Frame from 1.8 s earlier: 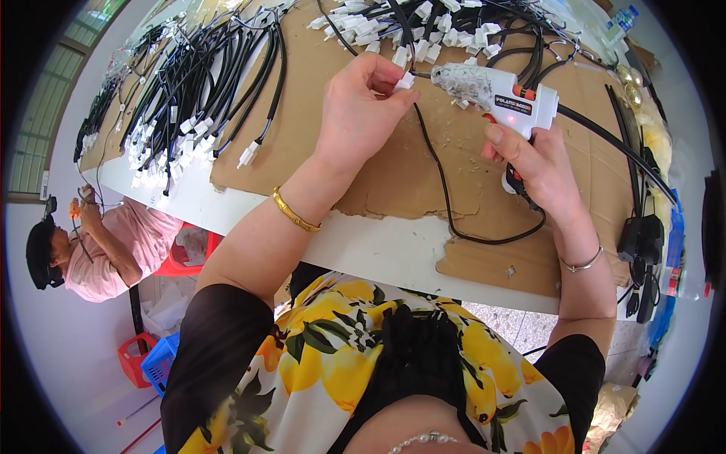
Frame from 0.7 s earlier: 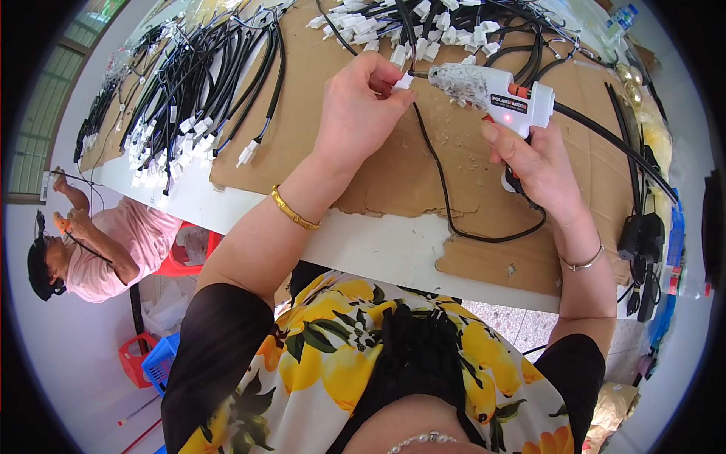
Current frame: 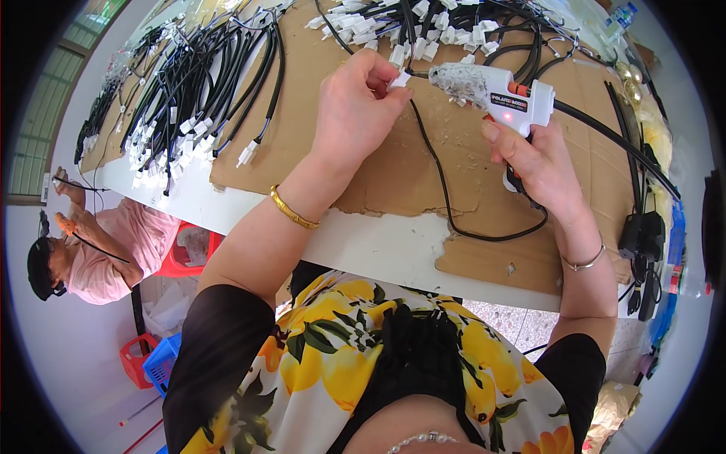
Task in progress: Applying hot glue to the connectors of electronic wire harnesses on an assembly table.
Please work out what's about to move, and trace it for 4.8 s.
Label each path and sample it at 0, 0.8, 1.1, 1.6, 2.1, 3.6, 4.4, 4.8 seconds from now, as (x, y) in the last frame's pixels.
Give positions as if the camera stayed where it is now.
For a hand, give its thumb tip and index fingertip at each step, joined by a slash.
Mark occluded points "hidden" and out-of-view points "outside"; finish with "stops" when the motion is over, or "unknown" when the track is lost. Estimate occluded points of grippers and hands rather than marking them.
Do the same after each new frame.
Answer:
white hot glue gun: (505, 96) (515, 92) (517, 88) (510, 87) (507, 89) stops
black wire harness with white connector: (410, 27) (433, 19) (436, 19) (435, 23) stops
left hand: (403, 91)/(388, 80) (408, 84)/(406, 73) (402, 82)/(406, 71) (402, 82)/(399, 76) (408, 96)/(396, 84) (405, 90)/(399, 80) (403, 92)/(392, 77) (402, 91)/(391, 77)
right hand: (487, 131)/(483, 111) (497, 121)/(491, 117) (498, 115)/(497, 131) (493, 108)/(489, 125) (494, 110)/(480, 125) (495, 113)/(495, 138) stops

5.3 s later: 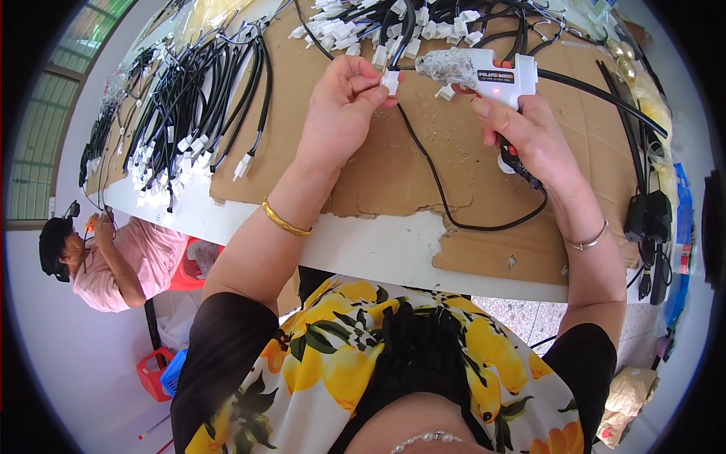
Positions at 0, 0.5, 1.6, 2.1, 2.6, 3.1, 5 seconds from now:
white hot glue gun: (492, 76) (497, 74) (492, 78) (489, 80) (489, 82) (492, 78) (513, 69)
left hand: (382, 86)/(377, 74) (386, 88)/(361, 71) (385, 93)/(366, 73) (383, 92)/(363, 73) (386, 91)/(365, 72) (386, 88)/(359, 68) (388, 85)/(360, 63)
right hand: (479, 102)/(482, 122) (482, 101)/(485, 124) (478, 111)/(473, 118) (476, 116)/(470, 116) (476, 117)/(470, 115) (478, 109)/(474, 114) (501, 91)/(483, 113)

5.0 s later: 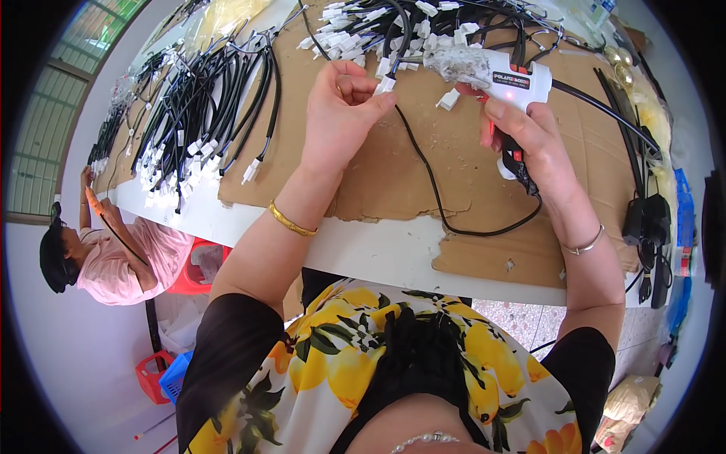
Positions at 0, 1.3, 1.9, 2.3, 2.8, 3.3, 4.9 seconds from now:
white hot glue gun: (507, 78) (533, 57) (522, 67) (518, 65) (506, 73) (510, 72) (494, 82)
black wire harness with white connector: (406, 27) hidden (307, 72) (310, 71) (299, 80) (295, 88) (295, 88)
left hand: (391, 95)/(365, 74) outside/(118, 12) (278, 156)/(254, 151) (271, 160)/(252, 153) (243, 159)/(223, 158) (365, 169)/(356, 157) outside
right hand: (495, 99)/(479, 121) (540, 71)/(485, 61) (522, 83)/(468, 75) (509, 86)/(462, 77) (501, 90)/(463, 82) (514, 88)/(462, 78) (492, 100)/(466, 86)

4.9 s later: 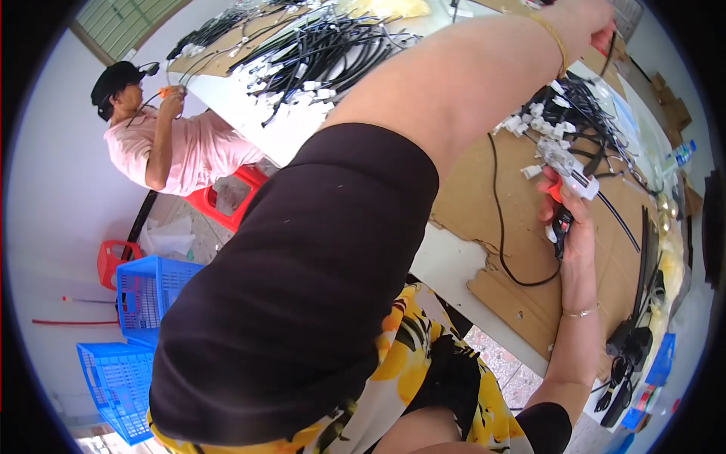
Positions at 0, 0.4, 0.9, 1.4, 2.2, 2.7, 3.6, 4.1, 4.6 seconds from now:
white hot glue gun: (571, 176) (569, 174) (570, 174) (570, 173) (593, 191) (585, 201) (578, 208) (570, 214) (568, 213)
black wire harness with white connector: (610, 52) (620, 102) (564, 72) (550, 82) (520, 102) (512, 95) (529, 114) (533, 125) (537, 128)
left hand: outside/(578, 13) outside (568, 3)/(571, 13) (505, 11)/(516, 17) (506, 143)/(517, 137) (488, 134)/(499, 122) (494, 151)/(505, 139) (498, 156)/(505, 138) (498, 159)/(506, 140)
right hand: (564, 188)/(549, 169) (559, 183)/(543, 168) (555, 186)/(540, 170) (556, 184)/(539, 168) (579, 206)/(561, 179) (573, 218)/(557, 190) (561, 224)/(549, 199) (549, 225)/(545, 202) (546, 226)/(543, 207)

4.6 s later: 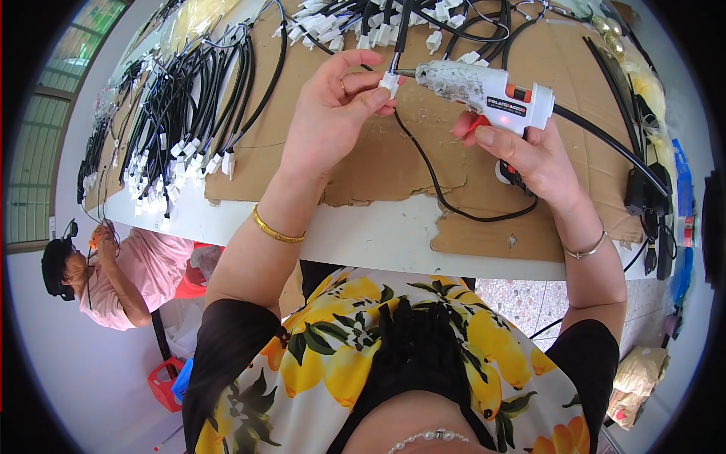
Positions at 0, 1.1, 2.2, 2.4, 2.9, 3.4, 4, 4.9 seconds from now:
black wire harness with white connector: (404, 25) (402, 21) (420, 15) (418, 14) (412, 13) (408, 15) (410, 18) (416, 18)
left hand: (382, 89)/(379, 61) (382, 88)/(379, 64) (387, 90)/(367, 61) (385, 88)/(364, 59) (382, 84)/(374, 59) (377, 84)/(376, 60) (376, 82)/(373, 57) (385, 91)/(365, 61)
right hand: (481, 132)/(468, 108) (479, 131)/(479, 128) (480, 132)/(482, 131) (478, 132)/(483, 131) (486, 130)/(485, 123) (484, 128)/(483, 120) (485, 129)/(482, 120) (491, 122)/(474, 112)

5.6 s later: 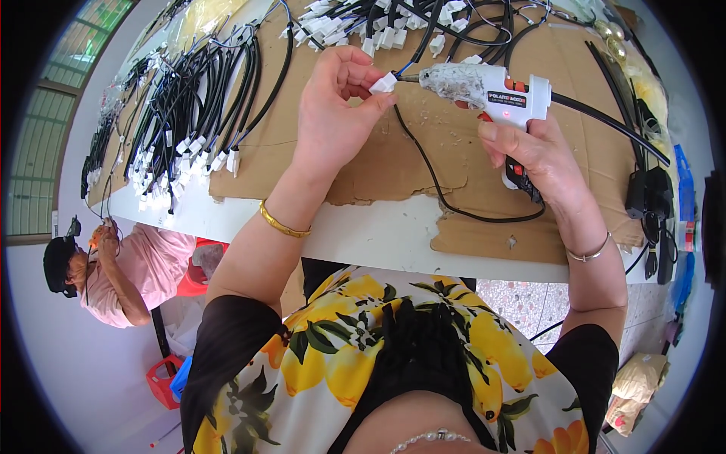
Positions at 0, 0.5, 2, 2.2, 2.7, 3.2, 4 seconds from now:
black wire harness with white connector: (432, 24) (436, 27) (441, 29) (442, 29) (448, 31) (448, 30) (437, 28)
right hand: (484, 127)/(466, 109) (483, 130)/(480, 128) (479, 133)/(479, 124) (477, 134)/(478, 126) (480, 132)/(478, 125) (478, 136)/(479, 127) (479, 131)/(481, 122)

